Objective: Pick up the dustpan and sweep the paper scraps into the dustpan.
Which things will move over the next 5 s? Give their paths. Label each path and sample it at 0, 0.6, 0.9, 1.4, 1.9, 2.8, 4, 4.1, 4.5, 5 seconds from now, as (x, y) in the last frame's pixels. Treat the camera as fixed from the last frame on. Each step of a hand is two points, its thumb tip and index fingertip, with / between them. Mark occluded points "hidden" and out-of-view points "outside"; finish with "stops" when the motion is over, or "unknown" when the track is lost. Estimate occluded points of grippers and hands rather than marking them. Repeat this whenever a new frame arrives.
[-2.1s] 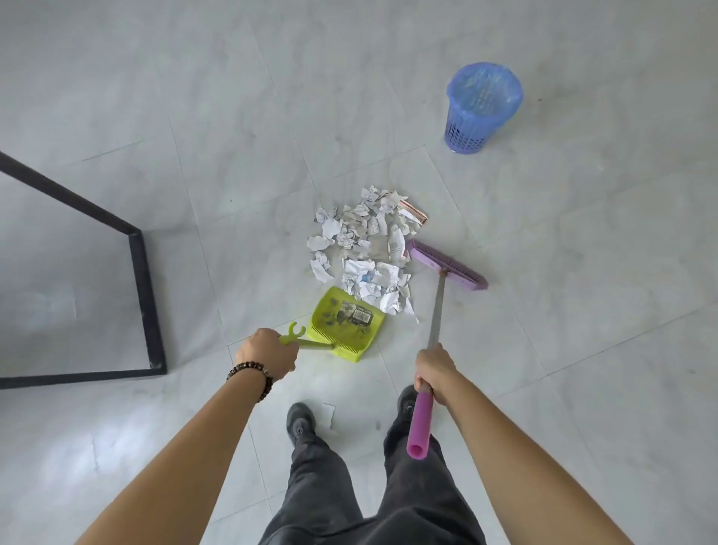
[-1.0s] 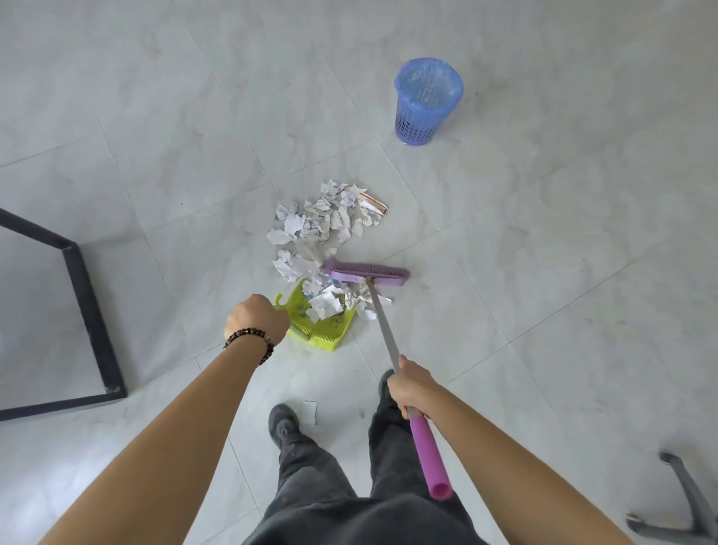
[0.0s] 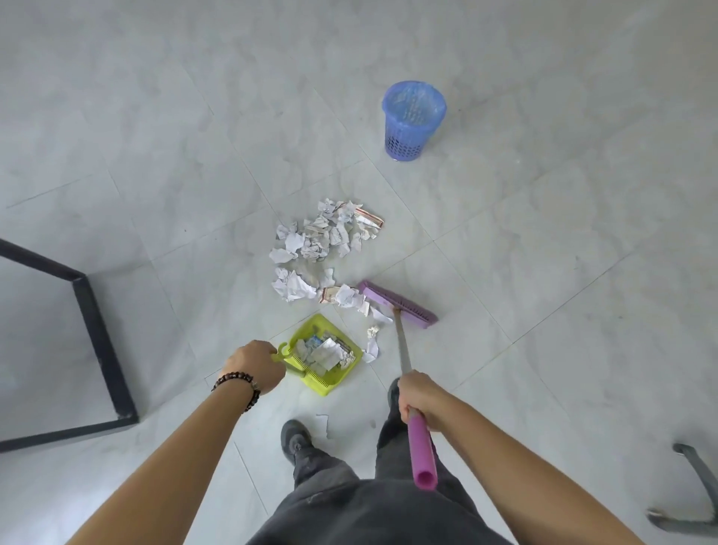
green long-handled dustpan: (319, 356) (298, 381) (291, 403) (350, 444) outside outside (281, 507) (262, 520) (199, 483) (196, 427)
purple broom: (404, 354) (377, 365) (386, 360) (439, 379) (440, 411) (429, 424) (332, 458) (317, 446) (246, 341) (260, 390)
left hand: (273, 365)/(280, 361) (257, 368)/(260, 375) (248, 400)/(252, 404) (281, 530)/(288, 521) outside outside (239, 538)/(244, 543) outside outside (162, 460)/(174, 452)
right hand: (413, 409)/(403, 409) (407, 383)/(408, 389) (407, 384)/(407, 397) (458, 411)/(456, 426) (459, 434)/(457, 447) (448, 447)/(445, 459) (359, 461)/(366, 476) (343, 455)/(344, 462) (271, 355)/(267, 359) (282, 403)/(277, 401)

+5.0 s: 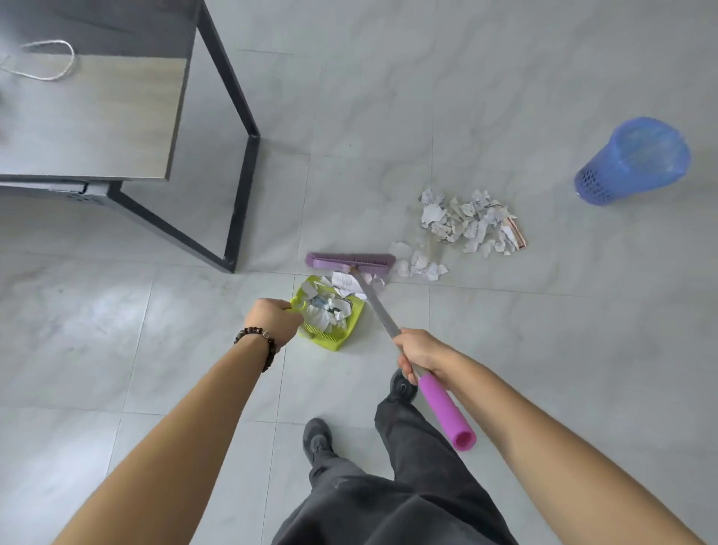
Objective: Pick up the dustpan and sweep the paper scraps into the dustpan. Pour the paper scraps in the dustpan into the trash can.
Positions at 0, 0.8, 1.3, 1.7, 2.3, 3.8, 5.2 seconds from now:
green long-handled dustpan: (326, 315) (308, 360) (337, 365) (494, 335) outside outside outside
purple broom: (387, 323) (378, 381) (434, 409) (581, 394) outside outside outside
left hand: (293, 321)/(301, 322) (303, 367)/(302, 364) (330, 389)/(329, 388) (482, 364)/(481, 356) outside outside outside
right hand: (401, 347)/(393, 341) (391, 388)/(405, 408) (443, 428)/(454, 453) (567, 419)/(592, 441) outside outside outside

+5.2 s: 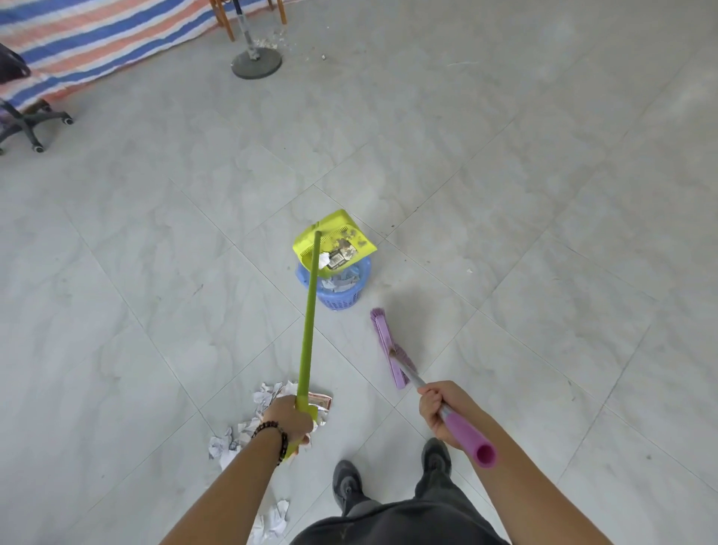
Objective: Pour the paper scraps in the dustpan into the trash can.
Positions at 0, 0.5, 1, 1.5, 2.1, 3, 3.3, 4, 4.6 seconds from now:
green long-handled dustpan: (325, 252) (321, 244) (331, 249) (340, 258) (341, 257) (256, 253) (199, 328) outside outside
purple broom: (412, 374) (414, 384) (423, 391) (457, 398) (450, 384) (420, 368) (364, 377) (342, 485) (308, 468)
left hand: (303, 424)/(309, 416) (313, 439)/(315, 425) (317, 463)/(319, 440) (341, 425)/(346, 417) (344, 425)/(347, 420) (331, 401)/(332, 399) (305, 429)/(301, 442) outside outside
right hand: (419, 393)/(423, 389) (418, 398)/(425, 396) (426, 408)/(428, 405) (467, 439)/(472, 435) (464, 432)/(455, 423) (434, 409)/(430, 401) (390, 411)/(381, 405) (374, 506)/(370, 507) (335, 495)/(333, 494)

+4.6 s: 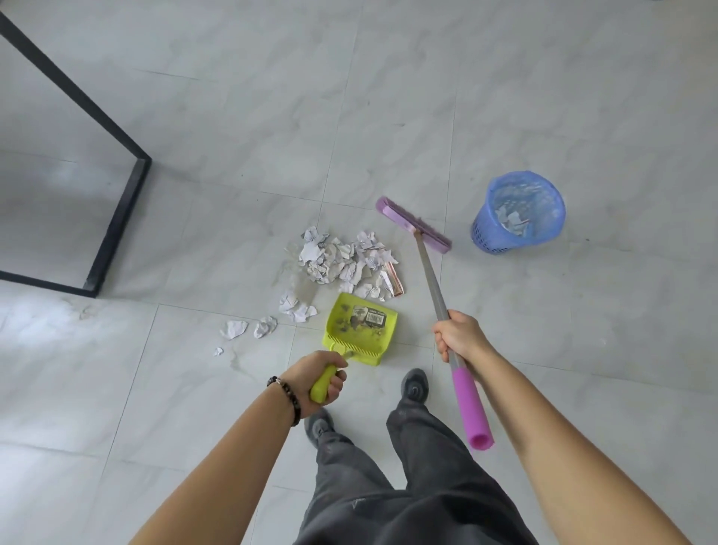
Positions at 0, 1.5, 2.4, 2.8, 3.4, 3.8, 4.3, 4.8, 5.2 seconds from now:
green long-handled dustpan: (357, 333) (366, 330) (361, 336) (356, 331) (366, 348) (358, 347) (360, 356) (354, 341) (370, 304)
purple broom: (438, 298) (465, 321) (442, 300) (415, 328) (466, 344) (424, 339) (458, 362) (416, 356) (466, 351)
left hand: (347, 368)/(344, 366) (339, 341)/(338, 340) (326, 361)/(323, 358) (330, 356)/(325, 352) (344, 358)/(341, 358) (338, 356)/(332, 367) (337, 347)/(339, 359) (342, 344)/(346, 349) (370, 360)/(368, 361)
right hand: (437, 332)/(436, 330) (469, 347)/(473, 351) (448, 312)/(461, 316) (426, 369)/(419, 364) (489, 354)/(500, 364) (431, 378)/(423, 377) (483, 374)/(488, 378) (425, 393)/(418, 394) (470, 371)/(484, 376)

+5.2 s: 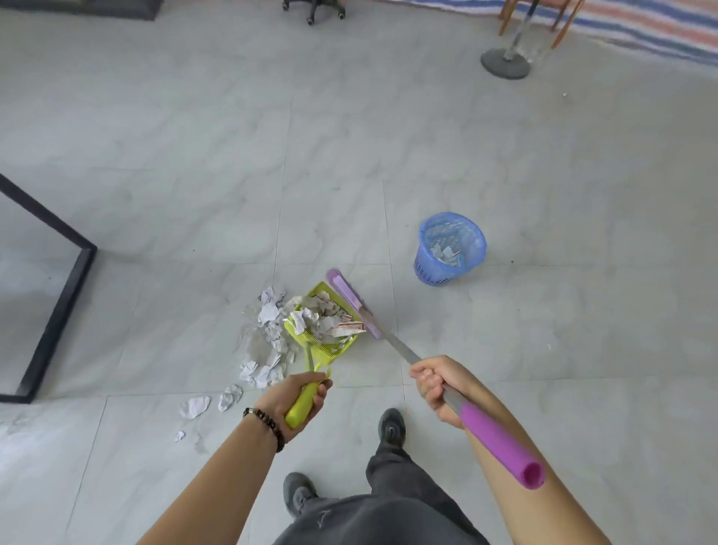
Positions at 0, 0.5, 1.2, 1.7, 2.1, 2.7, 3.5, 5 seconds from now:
green long-handled dustpan: (320, 328) (399, 239) (539, 177) (516, 179) (509, 175) (517, 179) (507, 184) (457, 278)
purple broom: (406, 353) (488, 323) (622, 269) (574, 278) (563, 275) (572, 275) (570, 286) (568, 281)
left hand: (327, 378)/(325, 380) (390, 325)/(392, 326) (514, 272)/(508, 275) (465, 285)/(459, 279) (448, 287)/(445, 281) (440, 287)/(432, 280) (438, 274)/(434, 271) (478, 360)/(480, 361)
right hand: (413, 370)/(424, 370) (483, 355)/(489, 354) (600, 290)/(614, 289) (570, 293)/(584, 293) (555, 290)/(573, 290) (560, 290)/(579, 291) (558, 309)/(577, 305) (568, 300)/(563, 300)

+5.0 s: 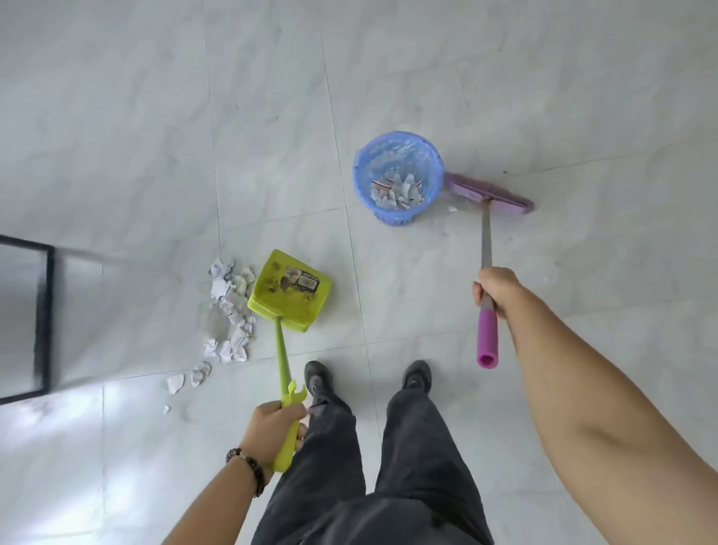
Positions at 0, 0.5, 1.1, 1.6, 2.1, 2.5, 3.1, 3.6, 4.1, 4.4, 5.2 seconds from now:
green long-handled dustpan: (288, 298) (357, 316) (370, 345) (357, 370) (320, 405) (257, 427) (212, 432) (209, 435) (191, 474) (148, 491) (97, 377)
purple broom: (487, 253) (486, 368) (577, 332) (463, 399) (397, 450) (334, 392) (310, 419) (312, 384) (240, 470) (163, 441) (116, 264)
left hand: (304, 417)/(303, 421) (333, 398)/(329, 395) (325, 400)/(326, 402) (321, 411)/(319, 411) (277, 433)/(276, 429) (222, 477)/(219, 476) (197, 473)/(190, 468) (177, 481)/(175, 488) (162, 494)/(149, 505) (125, 532)/(110, 539) (111, 442)/(107, 437)
right hand: (486, 282)/(478, 283) (501, 416)/(488, 416) (567, 363)/(561, 372) (467, 429)/(468, 438) (421, 463)/(421, 476) (347, 428)/(342, 434) (337, 431)/(336, 427) (323, 412)/(316, 433) (266, 474)/(278, 485) (192, 456)/(182, 466) (135, 274)/(136, 279)

